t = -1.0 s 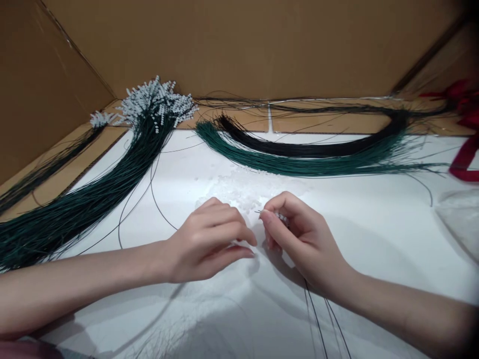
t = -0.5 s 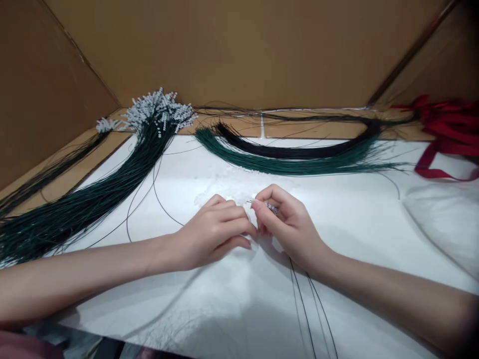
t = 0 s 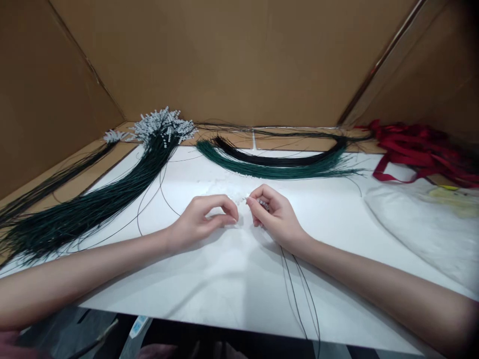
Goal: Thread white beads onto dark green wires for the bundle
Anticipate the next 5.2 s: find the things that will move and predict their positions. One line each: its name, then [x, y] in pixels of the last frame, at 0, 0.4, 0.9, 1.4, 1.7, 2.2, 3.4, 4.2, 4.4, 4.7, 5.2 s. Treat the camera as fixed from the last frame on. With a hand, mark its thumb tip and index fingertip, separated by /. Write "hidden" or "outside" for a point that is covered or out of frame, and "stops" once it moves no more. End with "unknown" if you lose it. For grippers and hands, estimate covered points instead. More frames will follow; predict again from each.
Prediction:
bunch of dark green wires with white beads: [286, 253] [289, 284] [288, 281] [287, 282] [287, 280] [286, 278] [288, 279] stops
left hand: [237, 219]/[237, 221] [235, 223]/[230, 211] [237, 222]/[233, 210] [236, 221]/[235, 209] [236, 221]/[235, 208] stops
right hand: [247, 199]/[252, 205] [242, 219]/[246, 225] [242, 222]/[246, 228] [241, 222]/[246, 228] [241, 222]/[246, 227] [242, 221]/[247, 227] [242, 225]/[246, 229] stops

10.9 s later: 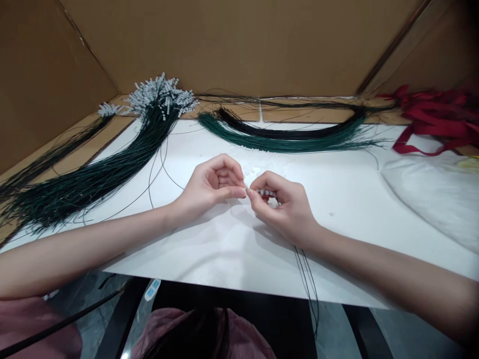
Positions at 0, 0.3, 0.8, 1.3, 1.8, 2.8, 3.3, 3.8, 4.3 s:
left hand: [249, 197]/[240, 180] [250, 197]/[242, 178] [251, 195]/[244, 185] [253, 198]/[244, 182] [248, 190]/[246, 178] [248, 195]/[241, 177] [245, 188]/[242, 172] stops
right hand: [252, 195]/[255, 200] [250, 196]/[255, 200] [251, 195]/[254, 200] [250, 195]/[252, 199] [251, 190]/[254, 195] [249, 197]/[253, 197] [249, 194]/[253, 194] [250, 203]/[247, 193] [252, 201]/[246, 193]

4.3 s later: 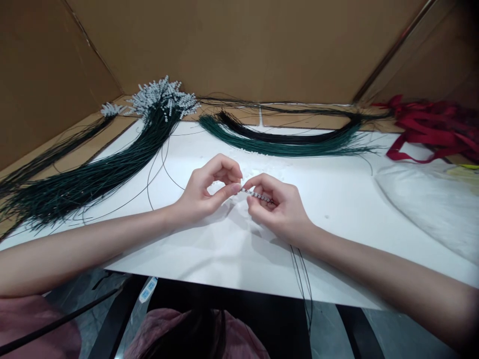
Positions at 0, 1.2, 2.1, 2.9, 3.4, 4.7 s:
left hand: [243, 190]/[240, 180] [244, 191]/[243, 185] [235, 184]/[235, 182] [239, 189]/[239, 192] [243, 194]/[234, 187] [244, 200]/[243, 185]
right hand: [250, 202]/[245, 194] [247, 198]/[248, 199] stops

